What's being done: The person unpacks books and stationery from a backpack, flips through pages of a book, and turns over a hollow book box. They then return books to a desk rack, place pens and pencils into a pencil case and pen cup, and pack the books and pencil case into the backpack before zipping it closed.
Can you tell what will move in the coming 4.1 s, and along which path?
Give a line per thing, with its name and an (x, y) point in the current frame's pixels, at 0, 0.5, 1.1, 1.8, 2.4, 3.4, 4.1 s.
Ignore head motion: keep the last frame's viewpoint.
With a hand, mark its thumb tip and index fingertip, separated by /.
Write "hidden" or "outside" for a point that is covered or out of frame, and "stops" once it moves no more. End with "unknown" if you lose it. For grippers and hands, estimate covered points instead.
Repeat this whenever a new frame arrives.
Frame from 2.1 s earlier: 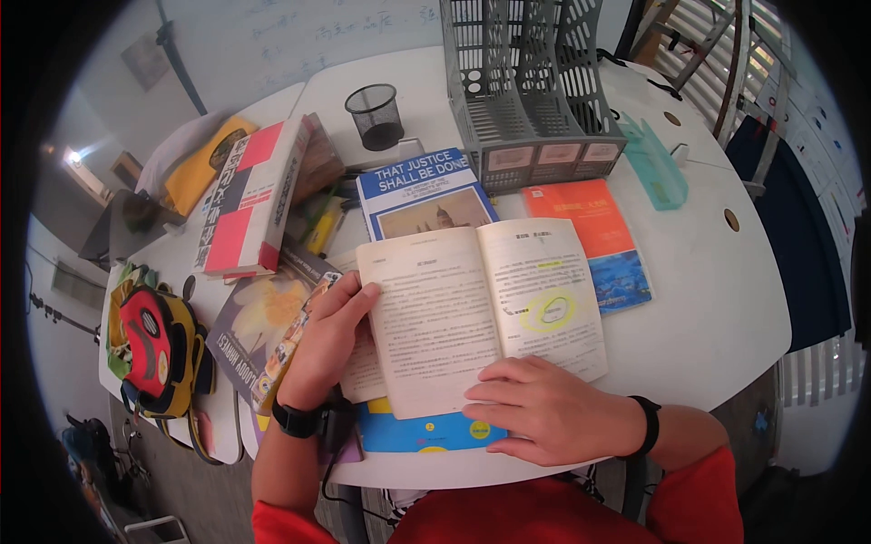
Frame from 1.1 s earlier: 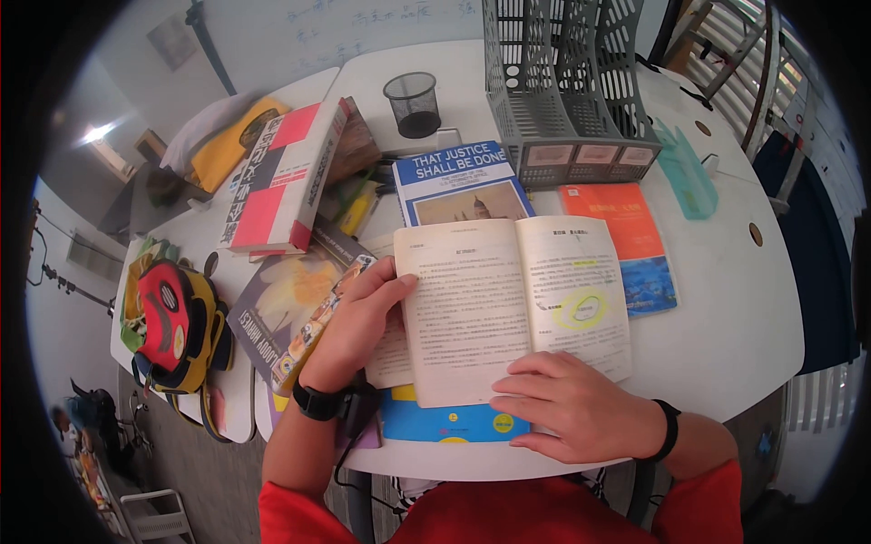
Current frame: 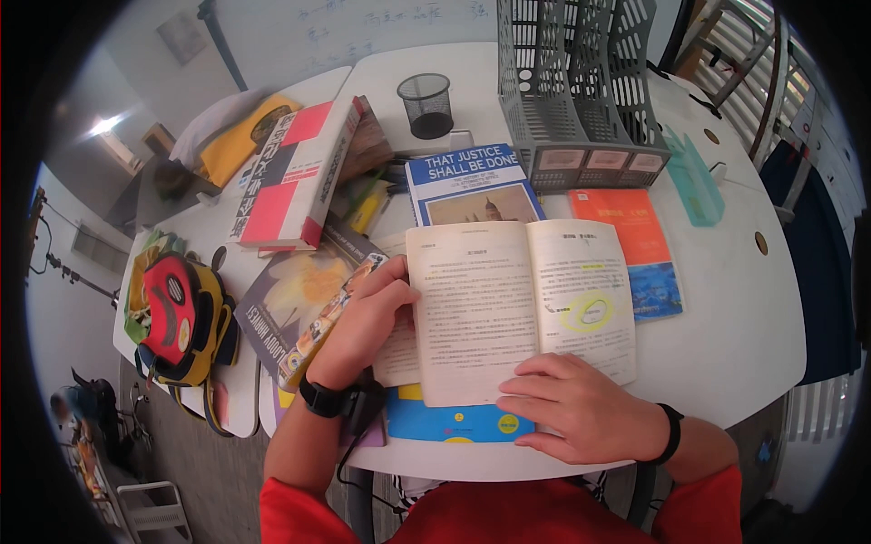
right hand: (526, 444)/(508, 407) (526, 440)/(508, 402) (535, 428)/(517, 395) unknown

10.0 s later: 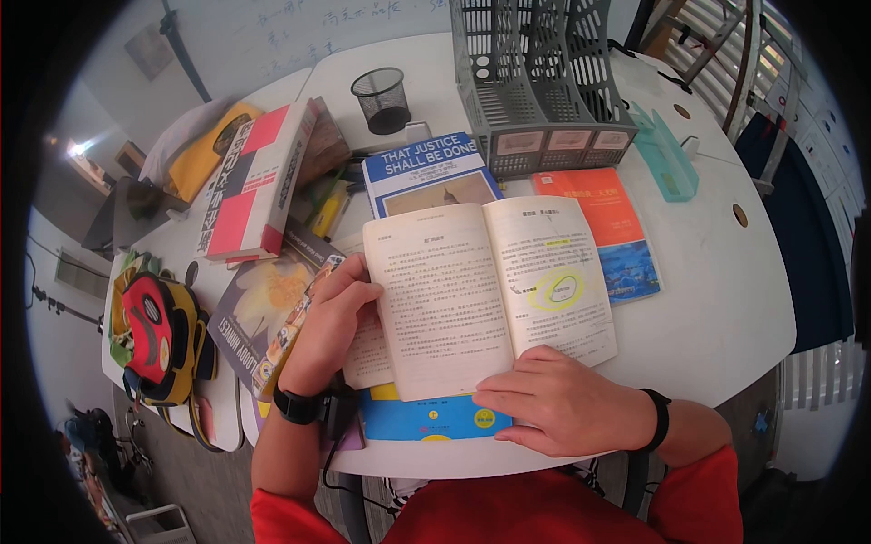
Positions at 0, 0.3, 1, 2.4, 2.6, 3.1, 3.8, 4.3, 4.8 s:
left hand: (375, 285)/(395, 260) (373, 288)/(393, 260) (374, 287)/(393, 262) (374, 287)/(393, 268) (375, 284)/(394, 273) (387, 281)/(402, 272) stops
right hand: (507, 439)/(485, 402) (506, 438)/(488, 402) (506, 438)/(485, 403) (506, 437)/(484, 402) (508, 433)/(484, 400) (516, 380)/(517, 361) (527, 364)/(517, 315) stops

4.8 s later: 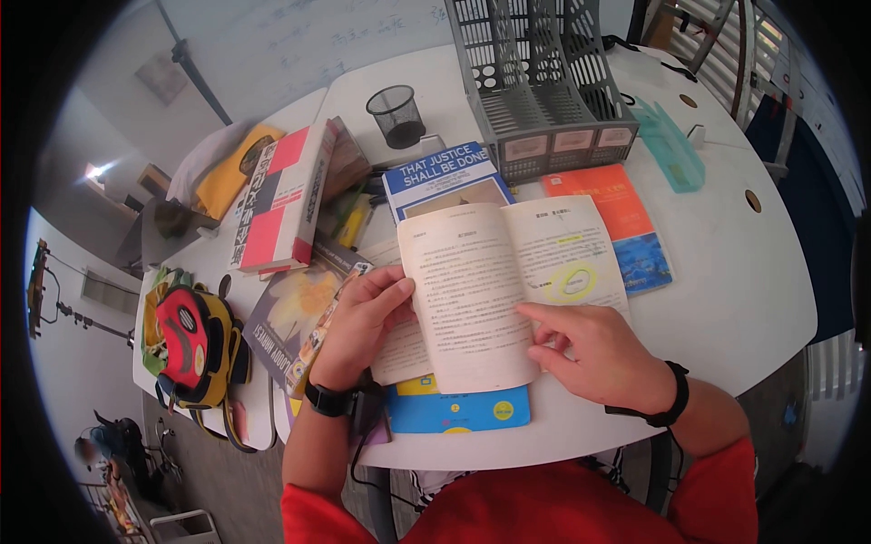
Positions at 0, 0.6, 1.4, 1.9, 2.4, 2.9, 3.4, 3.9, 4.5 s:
worn coverless paperback: (510, 291) (511, 292) (509, 289) (508, 290) (511, 289) (511, 294) (515, 297) (519, 299) (573, 284)
left hand: (406, 280)/(424, 274) (404, 278)/(424, 275) (413, 282)/(422, 273) (412, 282)/(423, 273) (408, 278)/(424, 272) (401, 274)/(426, 273) (401, 275)/(427, 270) (403, 274)/(432, 268) (481, 260)/(507, 260)

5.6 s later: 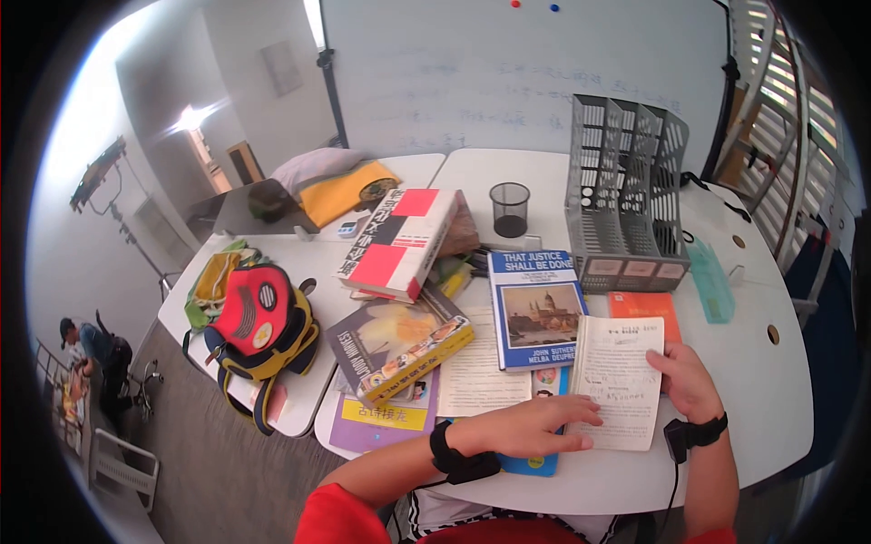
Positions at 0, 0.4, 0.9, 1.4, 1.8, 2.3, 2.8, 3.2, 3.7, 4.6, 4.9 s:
worn coverless paperback: (616, 382) (617, 368) (643, 341) (632, 356) (514, 402) (361, 385) (386, 385) (378, 370) (491, 361) (503, 358) (525, 358)
loose printed pages: (479, 356) (479, 356) (479, 356) (479, 356) (479, 356) (479, 356) (479, 356) (479, 356) (479, 356) (510, 354) (528, 358)
blue book 'That Justice Shall Be Done': (538, 307) (538, 307) (538, 307) (538, 307) (538, 307) (538, 307) (552, 320) (678, 367) stops
dark book with a yellow flower cover: (395, 335) (395, 335) (396, 326) (375, 327) (390, 325) stops
long yellow cartoon-printed box: (416, 360) (416, 360) (444, 345) (401, 357) stops
left hand: (587, 444)/(596, 423) (529, 419)/(542, 386) (430, 375)/(428, 324) (381, 370)/(379, 328) (455, 408)/(476, 390) (324, 397)/(354, 378) (350, 391)/(382, 373) (337, 376)/(369, 359) (465, 358)/(475, 351) (460, 374)/(461, 355) (488, 392)/(471, 343)
right hand: (651, 350)/(640, 346) (649, 344)/(636, 335) (666, 325)/(649, 319) (665, 338)/(644, 329) (557, 370)/(537, 360) (584, 357)/(563, 367) (612, 342)/(601, 344) (727, 401)/(714, 407) (593, 374)/(581, 377) (528, 344)/(531, 342) (560, 345)/(558, 336)

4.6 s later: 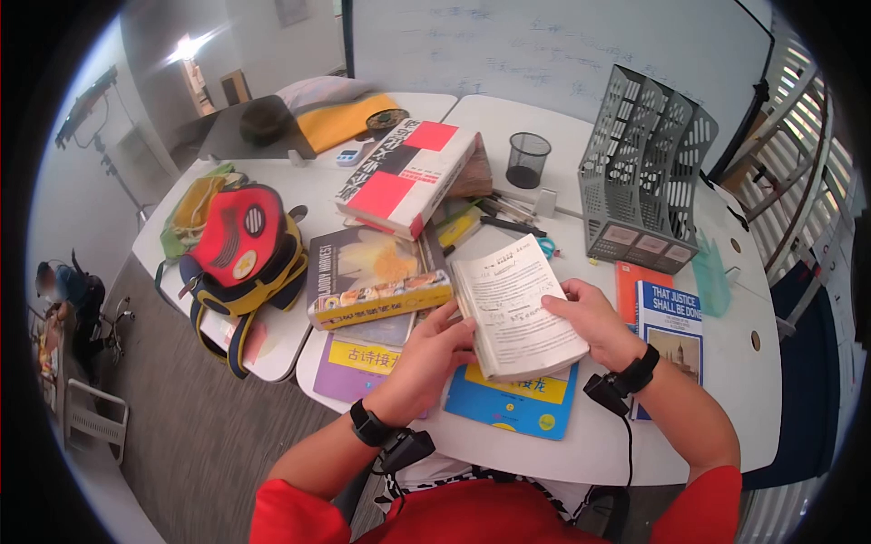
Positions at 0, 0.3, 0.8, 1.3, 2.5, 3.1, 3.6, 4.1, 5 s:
worn coverless paperback: (517, 310) (544, 313) (589, 332) (592, 364) (572, 378) (577, 374) (579, 375) (583, 346) (587, 312)
loose printed pages: (521, 307) (544, 313) (589, 326) (590, 358) (567, 372) (572, 368) (575, 370) (580, 341) (586, 312)
dark book with a yellow flower cover: (370, 265) (370, 265) (370, 265) (369, 271) (425, 121) (445, 138) (454, 152) (467, 169) (467, 169)
long yellow cartoon-printed box: (381, 301) (381, 301) (381, 301) (374, 306) (419, 164) (436, 174) (437, 192) (444, 212) (444, 212)
gray plastic-covered notebook: (377, 330) (377, 330) (377, 330) (377, 330) (377, 330) (377, 330) (377, 330) (373, 297) (371, 291)
left hand: (475, 323)/(471, 302) (507, 345)/(489, 290) (512, 379)/(524, 327) (320, 281)/(308, 275) (364, 129)/(385, 128) (394, 135)/(400, 137) (392, 155)/(381, 154) (343, 272)/(329, 274) (320, 309)/(342, 282)
right hand: (544, 299)/(543, 297) (580, 305)/(575, 296) (582, 360)/(585, 312) (577, 387)/(581, 362) (579, 398)/(578, 369) (579, 395)/(577, 367) (577, 395)/(577, 369) (580, 373)/(582, 343) (598, 338)/(599, 309)

